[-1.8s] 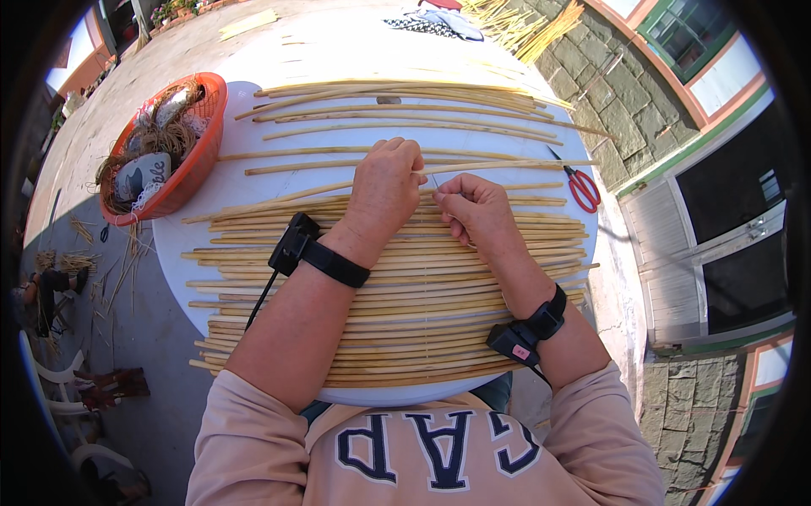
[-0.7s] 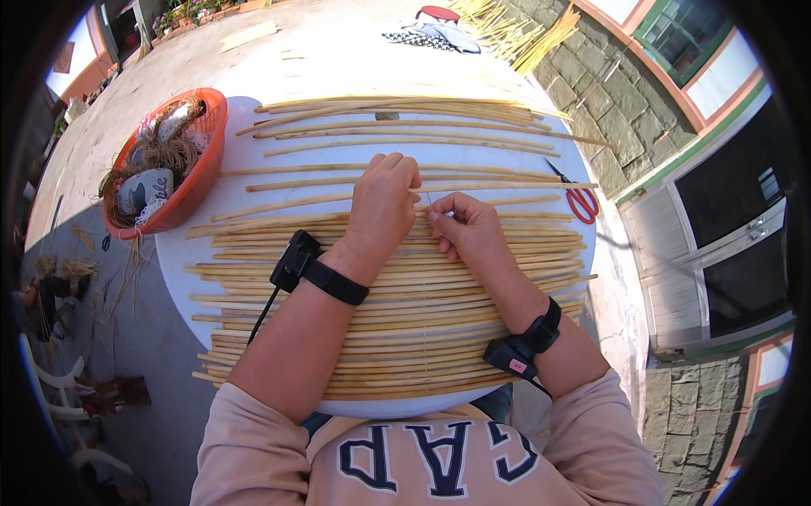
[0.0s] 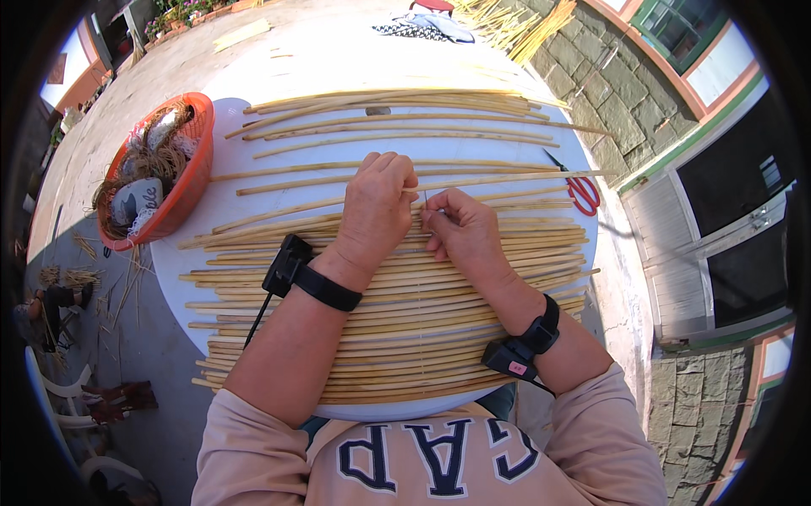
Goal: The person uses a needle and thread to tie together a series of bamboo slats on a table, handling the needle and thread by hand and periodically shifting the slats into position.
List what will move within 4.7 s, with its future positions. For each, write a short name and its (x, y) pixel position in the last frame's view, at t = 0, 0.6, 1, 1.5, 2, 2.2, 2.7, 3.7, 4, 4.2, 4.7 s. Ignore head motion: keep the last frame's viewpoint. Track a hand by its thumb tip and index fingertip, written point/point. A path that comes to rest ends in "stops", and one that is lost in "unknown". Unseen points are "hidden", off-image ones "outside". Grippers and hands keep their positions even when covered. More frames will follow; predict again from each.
needle with white thread: (426, 199) (429, 199) (430, 198) (430, 198) (431, 197) (433, 198) (431, 196) (436, 186) (439, 183) (433, 169) (451, 139)
bamboo slat: (405, 188) (405, 191) (404, 192) (404, 192) (403, 191) (405, 193) (403, 191) (408, 195) (408, 194) (405, 189) (412, 205)
left hand: (408, 193)/(407, 185) (408, 194)/(408, 187) (409, 195)/(409, 188) (411, 195)/(411, 188) (412, 191)/(409, 186) (413, 195)/(413, 188) (414, 191)/(415, 183) (422, 197)/(421, 190) (425, 195)/(425, 188) (422, 191)/(425, 187) (423, 196)/(429, 194)
right hand: (424, 214)/(424, 214) (428, 209)/(427, 211) (429, 209)/(429, 211) (431, 207)/(430, 211) (432, 211)/(431, 211) (432, 208)/(432, 208) (428, 213)/(434, 215) (449, 181)/(458, 173) (438, 187)/(441, 186) (432, 162)/(437, 162) (443, 127)/(446, 128)

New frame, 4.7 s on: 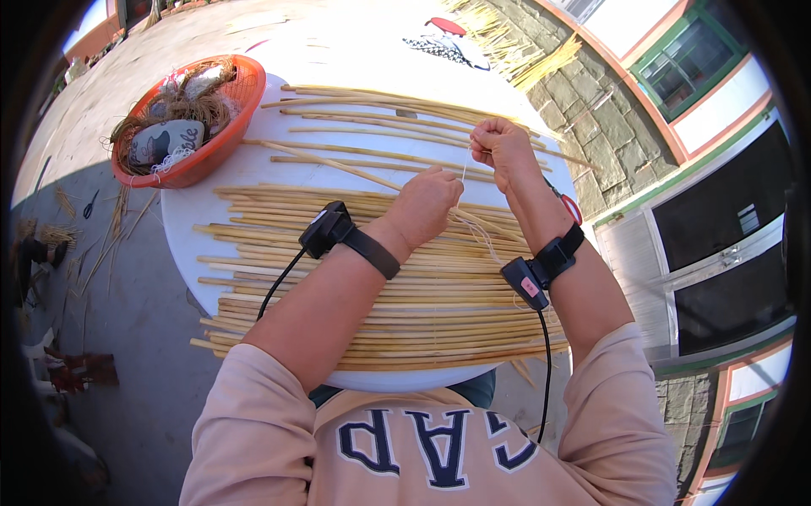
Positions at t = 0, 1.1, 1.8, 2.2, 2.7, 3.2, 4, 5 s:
needle with white thread: (469, 149) (461, 170) (538, 82) (640, 39) (617, 50) (626, 115) (617, 171) (642, 176)
bamboo slat: (428, 200) (423, 186) (420, 193) (422, 195) (418, 177) (404, 158) (381, 132) (418, 136)
left hand: (438, 194)/(445, 192) (438, 190)/(439, 183) (431, 197)/(436, 192) (427, 198)/(434, 194) (431, 178)/(434, 175) (413, 157)/(422, 151) (393, 134)/(406, 130) (448, 138)/(470, 133)
right hand: (464, 138)/(467, 139) (466, 176)/(461, 163) (536, 81)/(546, 84) (640, 32)/(646, 36) (618, 46)/(622, 47) (626, 121)/(630, 119) (616, 171)/(622, 172) (643, 176)/(642, 181)

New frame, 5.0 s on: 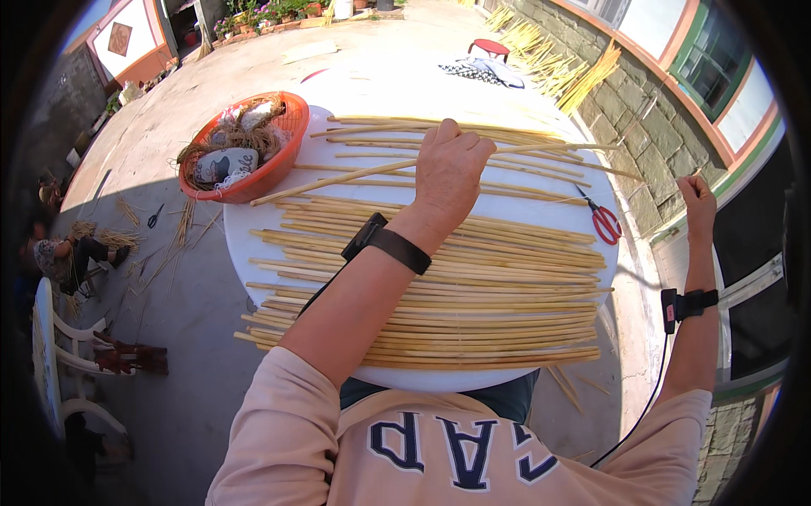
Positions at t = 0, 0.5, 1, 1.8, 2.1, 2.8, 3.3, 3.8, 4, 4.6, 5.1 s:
needle with white thread: (681, 180) (706, 171) (707, 155) (708, 143) (689, 122) (621, 79) (523, 167) (475, 219) stops
bamboo slat: (447, 157) (447, 173) (440, 170) stops
left hand: (470, 156)/(490, 150) (456, 169)/(466, 172) (454, 209)/(458, 202) (464, 213)/(467, 209) (462, 213)/(465, 208) stops
right hand: (681, 180)/(681, 185) (716, 173)/(714, 170) (715, 157)/(714, 154) (719, 144)/(718, 143) (697, 118)/(697, 120) (619, 77)/(621, 80) (529, 177)/(521, 174) (478, 223)/(476, 226) stops

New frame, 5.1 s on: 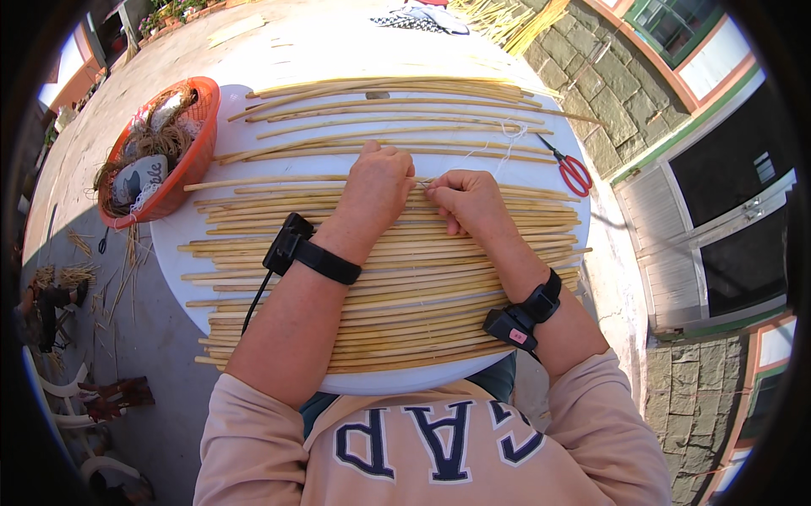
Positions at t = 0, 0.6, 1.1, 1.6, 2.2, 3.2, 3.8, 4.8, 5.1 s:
needle with white thread: (427, 185) (424, 190) (421, 192) (420, 194) (416, 196) (417, 216) (443, 217) (554, 449) (439, 397)
bamboo slat: (384, 178) (388, 182) (399, 184) (402, 186) (400, 185) (405, 190) (400, 185) stops
right hand: (427, 189)/(427, 195) (423, 197)/(423, 204) (422, 197)/(424, 203) (423, 200)/(424, 203) (423, 202)/(421, 203) (422, 215)/(422, 215) (450, 222)/(454, 211) (639, 494)/outside (452, 160)/(456, 156)

